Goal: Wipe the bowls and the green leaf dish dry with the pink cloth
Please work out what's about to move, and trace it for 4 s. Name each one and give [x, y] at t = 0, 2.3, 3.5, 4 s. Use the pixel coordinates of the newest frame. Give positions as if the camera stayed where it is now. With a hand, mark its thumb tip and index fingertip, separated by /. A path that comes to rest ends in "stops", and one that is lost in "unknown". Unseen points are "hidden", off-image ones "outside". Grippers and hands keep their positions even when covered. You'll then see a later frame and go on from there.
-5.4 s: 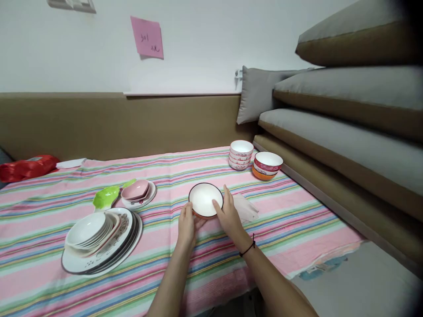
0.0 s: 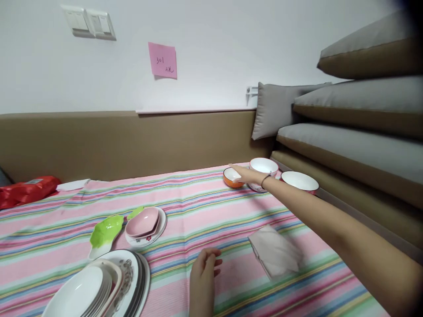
green and white leaf dish: [106, 235] [106, 235] [109, 251] [104, 232]
left hand: [214, 251]/[219, 254] [191, 276]/[199, 273] [203, 300]/[206, 282] [194, 280]/[199, 271]
right hand: [236, 178]/[232, 165] [128, 243]/[123, 239] [136, 250]/[119, 258] [118, 228]/[119, 230]

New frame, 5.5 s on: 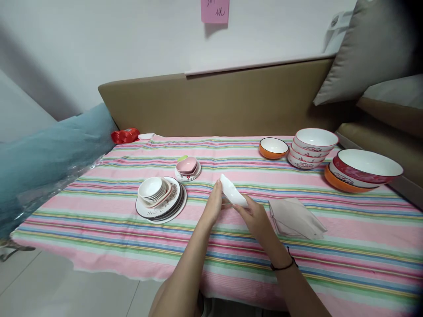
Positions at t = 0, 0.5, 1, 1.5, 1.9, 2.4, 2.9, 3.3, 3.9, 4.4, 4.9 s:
pale pink cloth: [295, 218] [295, 218] [295, 218] [290, 216] [269, 200] [246, 206] [277, 194] [255, 199] [252, 200] [251, 203] [258, 203]
green and white leaf dish: [232, 191] [244, 197] [243, 198] [242, 196] [241, 194] [241, 197] [241, 200] [241, 193] [238, 189] [234, 191] [221, 196]
right hand: [233, 205]/[230, 196] [243, 216]/[240, 210] [236, 212]/[245, 192] [294, 215]/[304, 218] [275, 196]/[271, 186] [243, 197]/[239, 192] [270, 186]/[268, 181] [240, 201]/[235, 192] [241, 198]/[238, 202] [242, 194]/[243, 192] [266, 187]/[259, 190]

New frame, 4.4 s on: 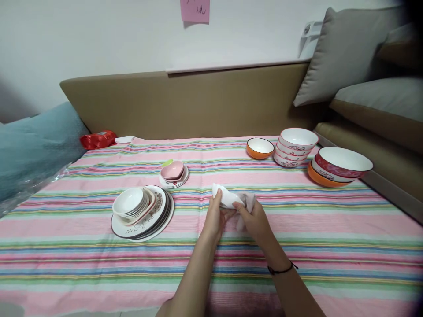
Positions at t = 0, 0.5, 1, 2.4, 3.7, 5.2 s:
pale pink cloth: [244, 208] [250, 207] [232, 201] [244, 201] [230, 216] [230, 216]
green and white leaf dish: [226, 197] [212, 204] [217, 210] [227, 209] [217, 204] [210, 201]
left hand: [222, 189]/[226, 191] [199, 186]/[218, 188] [211, 192]/[226, 188] [217, 188]/[231, 186] [210, 188]/[222, 192] [210, 191]/[220, 186]
right hand: [234, 200]/[235, 197] [260, 191]/[251, 194] [218, 211]/[215, 189] [248, 203]/[235, 192] [220, 230]/[210, 219] unknown

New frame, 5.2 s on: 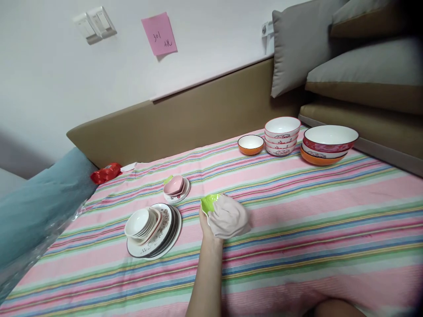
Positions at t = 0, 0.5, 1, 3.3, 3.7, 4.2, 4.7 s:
pale pink cloth: [229, 217] [227, 214] [226, 211] [250, 230] [250, 216] stops
green and white leaf dish: [211, 207] [210, 206] [207, 206] [228, 209] [233, 209] stops
left hand: [209, 197]/[218, 190] [206, 197]/[216, 189] [201, 199]/[213, 200] [212, 192]/[222, 195] [223, 197]/[224, 195] [221, 197]/[226, 199] [224, 200]/[225, 197]

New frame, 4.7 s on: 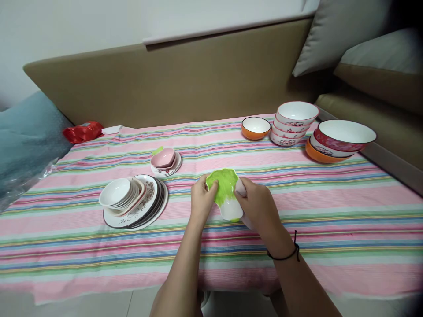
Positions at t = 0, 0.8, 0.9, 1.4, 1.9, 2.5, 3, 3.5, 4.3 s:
pale pink cloth: [242, 199] [243, 197] [243, 196] [241, 194] [239, 193] [238, 193] [234, 195] [240, 193] [241, 190]
green and white leaf dish: [225, 193] [226, 193] [227, 194] [227, 196] [226, 197] [224, 197] [221, 200] [224, 198] [224, 188]
left hand: [216, 182]/[217, 180] [214, 181]/[217, 181] [213, 180]/[216, 184] [217, 179]/[212, 188] [217, 179]/[210, 189] [219, 181]/[211, 189] [218, 177]/[204, 192] [219, 184]/[210, 188] [221, 179]/[217, 177]
right hand: [238, 191]/[241, 194] [239, 191]/[244, 195] [239, 191]/[244, 195] [238, 193]/[237, 195] [237, 193]/[236, 195] [237, 194]/[236, 196] [233, 198]/[233, 199] [234, 192]/[232, 193] [235, 188]/[233, 175]

